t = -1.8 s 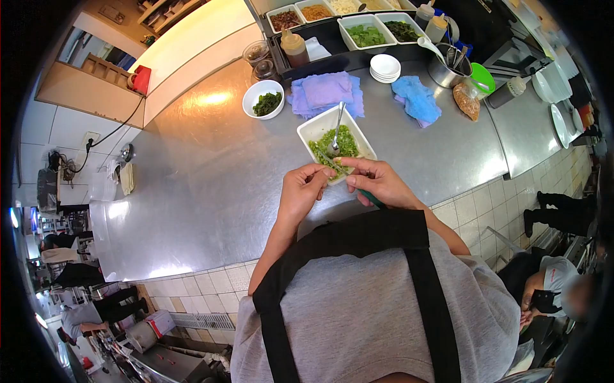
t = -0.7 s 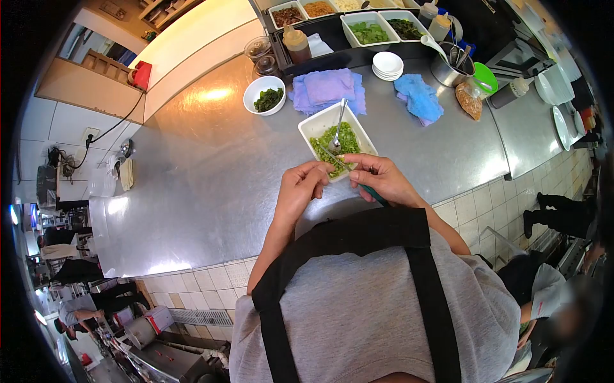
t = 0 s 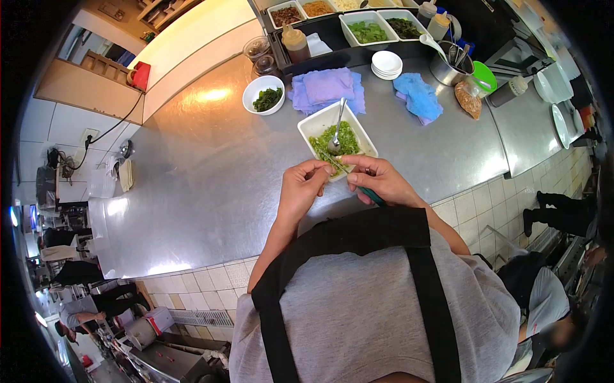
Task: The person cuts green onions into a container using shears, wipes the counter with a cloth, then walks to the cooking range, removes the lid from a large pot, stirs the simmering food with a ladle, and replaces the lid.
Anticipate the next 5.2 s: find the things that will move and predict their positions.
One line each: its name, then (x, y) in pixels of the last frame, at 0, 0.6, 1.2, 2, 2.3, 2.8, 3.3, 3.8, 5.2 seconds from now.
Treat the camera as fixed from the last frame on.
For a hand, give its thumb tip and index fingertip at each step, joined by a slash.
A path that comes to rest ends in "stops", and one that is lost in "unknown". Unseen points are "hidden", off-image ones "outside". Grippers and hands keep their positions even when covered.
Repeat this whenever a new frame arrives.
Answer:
white rectangular container of chopped green onions: (338, 140) (338, 140) (338, 140) (338, 140) (338, 140) (338, 140) (338, 140) (338, 140) (347, 152)
small metal spoon: (339, 125) (339, 125) (339, 125) (339, 125) (339, 125) (339, 125) (339, 125) (339, 125) (353, 124)
green-handled knife: (353, 181) (352, 181) (352, 181) (352, 183) (352, 169) (364, 167) (363, 167) (358, 161) (381, 139)
left hand: (329, 168)/(333, 171) (329, 168)/(333, 170) (329, 166)/(333, 170) (329, 166)/(334, 171) (334, 167)/(335, 173) (335, 172)/(347, 156) (331, 165)/(337, 147) (320, 147)/(320, 138) (293, 154)/(292, 143)
right hand: (351, 177)/(340, 162) (349, 177)/(338, 163) (349, 178)/(338, 161) (349, 179)/(337, 162) (353, 174)/(344, 156) (354, 170)/(351, 155) (360, 172)/(351, 154) (364, 167)/(357, 157) (369, 148)/(360, 128)

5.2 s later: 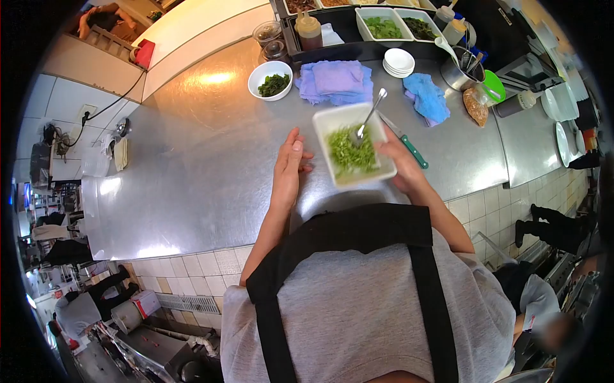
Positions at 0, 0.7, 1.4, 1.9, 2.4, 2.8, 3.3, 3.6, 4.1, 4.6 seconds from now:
white rectangular container of chopped green onions: (353, 146) (343, 161) (332, 152) (323, 149) (318, 148) (317, 150) (318, 152) (319, 152) (329, 162) (329, 160)
small metal spoon: (367, 118) (360, 136) (338, 173) (353, 166) (361, 163) (362, 159) (361, 169) (361, 163) (348, 137) (339, 136)
left hand: (298, 143)/(297, 131) (320, 163)/(309, 139) (314, 160)/(291, 127) (305, 161)/(278, 128) (303, 157)/(275, 126) (303, 158)/(275, 126) (303, 155)/(279, 127) (303, 154)/(283, 129) (300, 155)/(303, 138) (298, 152)/(308, 139)
right hand: (377, 143)/(369, 123) (370, 124)/(362, 114) (357, 168)/(345, 172) (374, 157)/(362, 165) (379, 152)/(370, 161) (382, 149)/(373, 158) (377, 158)/(372, 165) (378, 152)/(373, 160) (370, 139)/(362, 137) (362, 130)/(352, 126)

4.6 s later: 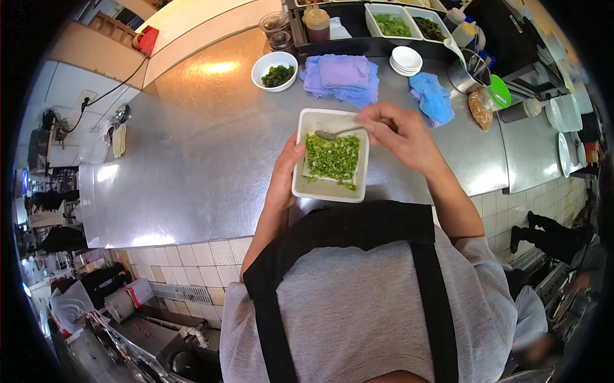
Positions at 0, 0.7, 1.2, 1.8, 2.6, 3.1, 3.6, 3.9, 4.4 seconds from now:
white rectangular container of chopped green onions: (331, 155) (314, 140) (318, 139) (315, 139) (315, 135) (316, 137) (330, 142) (333, 148) (362, 127)
small metal spoon: (343, 131) (314, 122) (321, 120) (321, 138) (315, 140) (316, 143) (326, 146) (340, 133) (363, 102)
blue cloth: (432, 98) (430, 84) (350, 172) (343, 169) (346, 172) (447, 115) stops
left hand: (301, 145)/(311, 132) (289, 142)/(281, 127) (300, 145)/(281, 122) (297, 144)/(280, 124) (293, 140)/(282, 122) (293, 139)/(283, 123) (313, 146)/(295, 126) (311, 149)/(303, 130) (340, 134)/(330, 114)
right hand: (368, 126)/(358, 121) (436, 87)/(438, 80) (353, 160)/(349, 151) (342, 169)/(339, 165) (366, 167)/(353, 160) (412, 132)/(408, 121) (345, 153)/(350, 150) (358, 137)/(358, 128) (392, 122)/(392, 112)

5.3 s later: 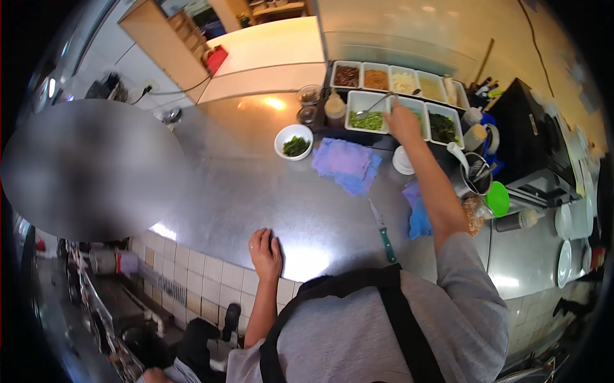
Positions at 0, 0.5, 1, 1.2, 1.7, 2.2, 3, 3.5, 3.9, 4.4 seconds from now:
green-handled knife: (382, 229) (382, 229) (382, 229) (382, 229) (382, 229) (381, 226) (388, 226) (435, 244) stops
blue cloth: (420, 220) (420, 220) (420, 219) (421, 228) (352, 260) (199, 188) (286, 243) (162, 252) (192, 222) (194, 170)
small purple cloth: (413, 195) (420, 195) (427, 195) (428, 207) (352, 226) (190, 168) (325, 241) (159, 242) (203, 190) (186, 152)
left hand: (274, 240)/(268, 232) (266, 250)/(247, 234) (241, 247)/(232, 238) (307, 239)/(305, 227) (349, 239)/(363, 233) (194, 173)/(184, 168) (317, 252)/(332, 242) (161, 243)/(158, 241) (211, 197)/(201, 185) (192, 154)/(187, 151)
right hand: (385, 115)/(394, 108) (397, 195)/(396, 185) (416, 225)/(425, 200) (416, 233)/(425, 214) (347, 275)/(365, 238) (377, 249)/(382, 236) (383, 246)/(388, 236) (430, 262)/(436, 255) stops

